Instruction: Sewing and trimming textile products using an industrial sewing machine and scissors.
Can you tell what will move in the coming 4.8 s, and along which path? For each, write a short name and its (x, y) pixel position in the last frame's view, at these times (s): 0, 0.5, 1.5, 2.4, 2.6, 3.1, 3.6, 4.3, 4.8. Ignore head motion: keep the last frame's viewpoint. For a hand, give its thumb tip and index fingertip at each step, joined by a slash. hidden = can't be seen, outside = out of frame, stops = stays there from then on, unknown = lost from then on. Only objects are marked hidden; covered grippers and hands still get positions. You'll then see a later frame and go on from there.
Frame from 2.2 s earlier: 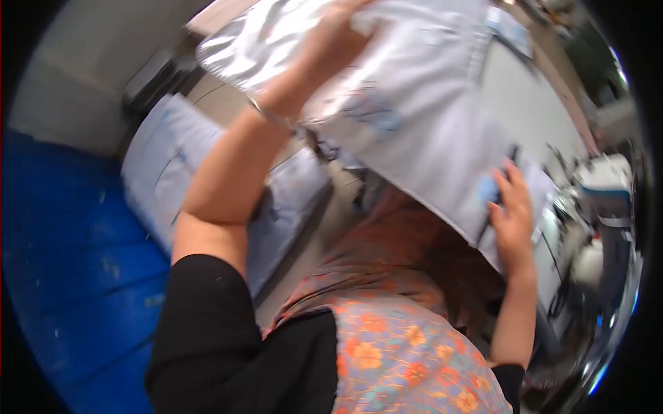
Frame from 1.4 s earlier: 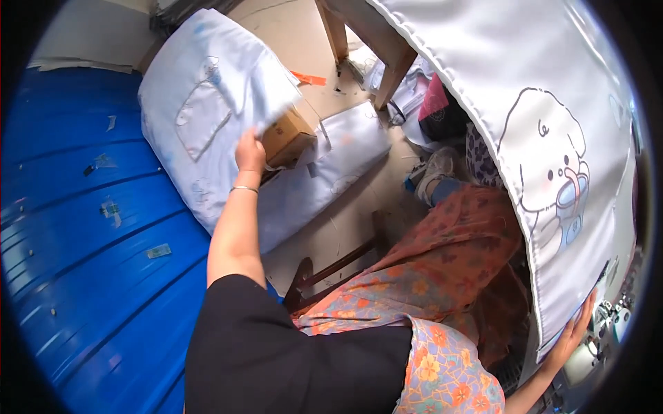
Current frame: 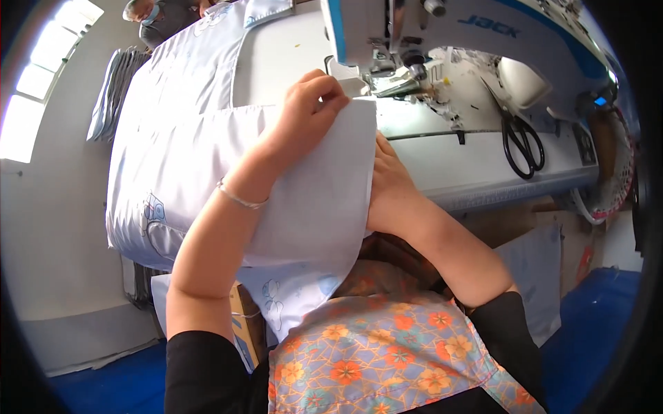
white printed fabric panel with pocket: (223, 171) (239, 168) (240, 167) (249, 182) (253, 205) (283, 242) (288, 219) (280, 206) (266, 221)
large printed fabric cover with gray trim: (192, 72) (192, 72) (192, 72) (192, 60) (189, 66) (184, 71) (185, 71) (183, 60) (190, 49)
left hand: (340, 101)/(337, 102) (345, 100)/(340, 99) (362, 117)/(371, 102) (366, 141)/(372, 123) (391, 164)/(371, 127) (361, 143)/(367, 124) (363, 124)/(363, 120) (354, 130)/(354, 122) (353, 143)/(363, 126)
right hand: (339, 186)/(332, 155) (372, 173)/(361, 162) (386, 156)/(380, 148) (365, 258)/(361, 244) (356, 280)/(348, 268) (390, 189)/(380, 170) (380, 156)/(373, 144) (354, 177)/(342, 162) (305, 239)/(290, 241)

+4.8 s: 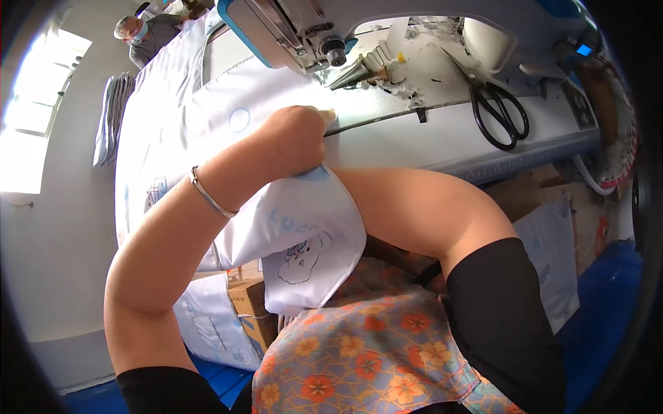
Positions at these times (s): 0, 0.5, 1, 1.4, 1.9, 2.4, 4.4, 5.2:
white printed fabric panel with pocket: (243, 223) (247, 215) (254, 205) (258, 203) (260, 187) (254, 159) (222, 179) (214, 175)
large printed fabric cover with gray trim: (171, 72) (169, 68) (175, 55) (174, 62) (173, 72) (143, 102) hidden hidden
left hand: (314, 139)/(325, 120) (309, 123)/(324, 107) (321, 120)/(317, 107) (327, 125)/(323, 109) (166, 150)/(159, 144) (198, 54)/(198, 46) (332, 136)/(330, 116) (335, 144)/(318, 125)
right hand: (282, 236)/(270, 239) (279, 225)/(267, 231) (306, 221)/(290, 222) (319, 206)/(301, 205) (344, 193)/(322, 184) (337, 213)/(307, 196) (325, 219)/(316, 207) (332, 240)/(336, 233)

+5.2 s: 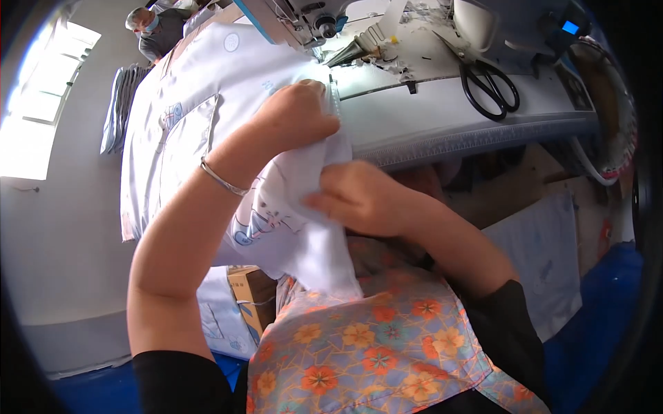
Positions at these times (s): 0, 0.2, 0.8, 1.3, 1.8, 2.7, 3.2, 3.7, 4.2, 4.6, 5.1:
white printed fabric panel with pocket: (218, 140) (216, 145) (224, 142) (227, 152) (228, 151) (220, 141) (226, 140) (224, 123) (226, 140) (217, 127) (221, 123)
large printed fabric cover with gray trim: hidden hidden hidden hidden hidden hidden hidden hidden hidden (256, 288) (289, 282)
left hand: (332, 116)/(317, 100) (327, 122)/(322, 102) (329, 108)/(323, 95) (330, 106)/(330, 98) (335, 102)/(335, 91) (323, 97)/(316, 83) (336, 111)/(329, 87) (319, 99)/(322, 78) (233, 246)/(223, 231) (204, 246)/(205, 208) (326, 107)/(330, 86)
right hand: (325, 201)/(330, 197) (340, 200)/(321, 183) (367, 139)/(358, 110) (336, 74)/(336, 65) (338, 70)/(336, 59) (348, 167)/(334, 128) (346, 174)/(345, 161) (349, 140)/(342, 129) (299, 217)/(281, 195) (340, 237)/(319, 227) (352, 234)/(330, 222)

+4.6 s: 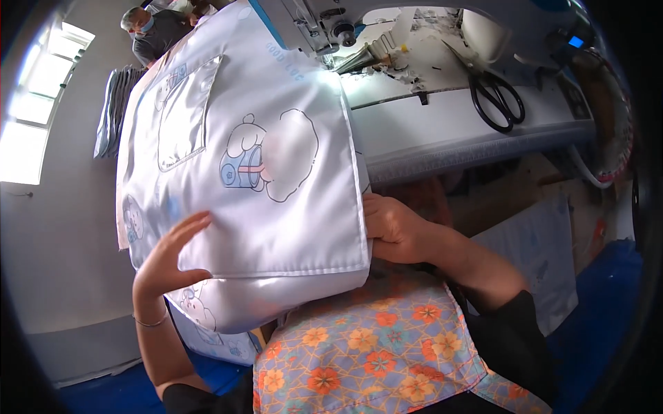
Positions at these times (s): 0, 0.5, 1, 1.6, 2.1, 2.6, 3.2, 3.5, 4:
black-handled scissors: (488, 89) (488, 89) (488, 89) (488, 89) (488, 89) (488, 89) (488, 89) (489, 90) (386, 123)
white printed fabric panel with pocket: (223, 135) (227, 130) (225, 108) (218, 94) (217, 86) (216, 76) (208, 86) (199, 86) (198, 83)
large printed fabric cover with gray trim: (269, 302) (303, 295) (309, 261) (310, 223) (304, 218) (287, 201) (217, 187) (204, 173) (196, 161)
left hand: (209, 258)/(209, 219) (335, 115)/(339, 93) (345, 114)/(338, 94) (333, 113)/(341, 86) (329, 110)/(338, 88) (326, 107)/(336, 88) (348, 111)/(332, 86) (320, 89)/(327, 75) (305, 82)/(314, 67)
right hand: (353, 248)/(332, 239) (365, 245)/(342, 233) (365, 221)/(344, 194) (373, 185)/(353, 179) (375, 174)/(355, 158) (366, 151)/(349, 135) (509, 101)/(502, 83) (506, 101)/(497, 76) (381, 89)/(369, 125)

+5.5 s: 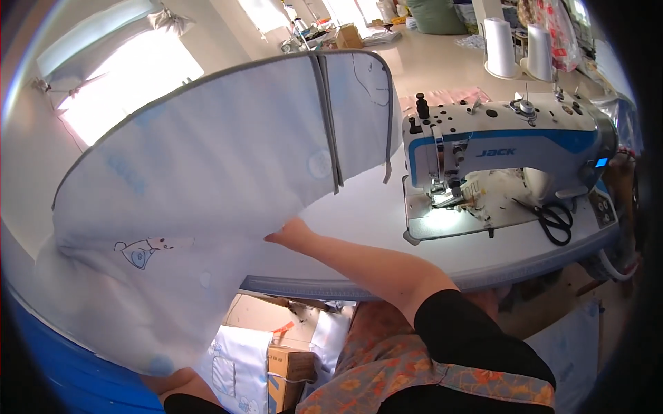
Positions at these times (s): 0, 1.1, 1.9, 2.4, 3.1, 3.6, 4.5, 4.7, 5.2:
black-handled scissors: (547, 217) (547, 217) (547, 217) (547, 217) (547, 217) (551, 214) (436, 265) (398, 200) (390, 174)
large printed fabric cover with gray trim: (192, 207) (227, 215) (290, 218) (295, 220) (299, 263) (302, 263) (305, 263) (307, 263) (313, 265)
left hand: (173, 293)/(172, 291) (107, 166)/(107, 166) (278, 129)/(260, 105) (355, 131)/(342, 117) (317, 201)/(323, 197) unknown
right hand: (264, 241)/(263, 216) (266, 369)/(305, 365) (311, 276)/(307, 279) (321, 311)/(336, 307) (388, 194)/(376, 180) (562, 235)/(561, 214) (429, 278)/(425, 229) (405, 196)/(401, 164) (388, 185)/(387, 150)

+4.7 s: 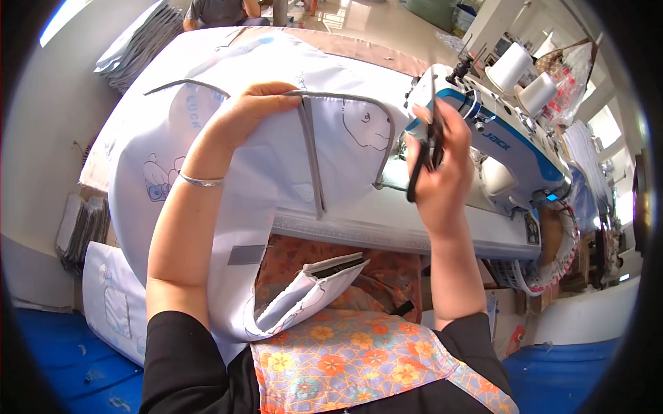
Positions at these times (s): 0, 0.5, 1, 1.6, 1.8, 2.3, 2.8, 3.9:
black-handled scissors: (428, 140) (402, 108) (400, 106) (407, 138) (348, 181) (339, 176) stops
left hand: (296, 100)/(302, 97) (300, 96)/(305, 95) (299, 100)/(300, 93) (301, 102)/(304, 98) (299, 103)/(305, 99) (300, 104)/(308, 100) (300, 104)/(308, 100) (309, 116)/(312, 105)
right hand: (411, 137)/(438, 106) (382, 119)/(398, 83) (374, 118)/(387, 84) (384, 150)/(413, 104) (358, 195)/(333, 172) (348, 171)/(321, 169) (347, 168)/(322, 170) (339, 167)/(325, 165)

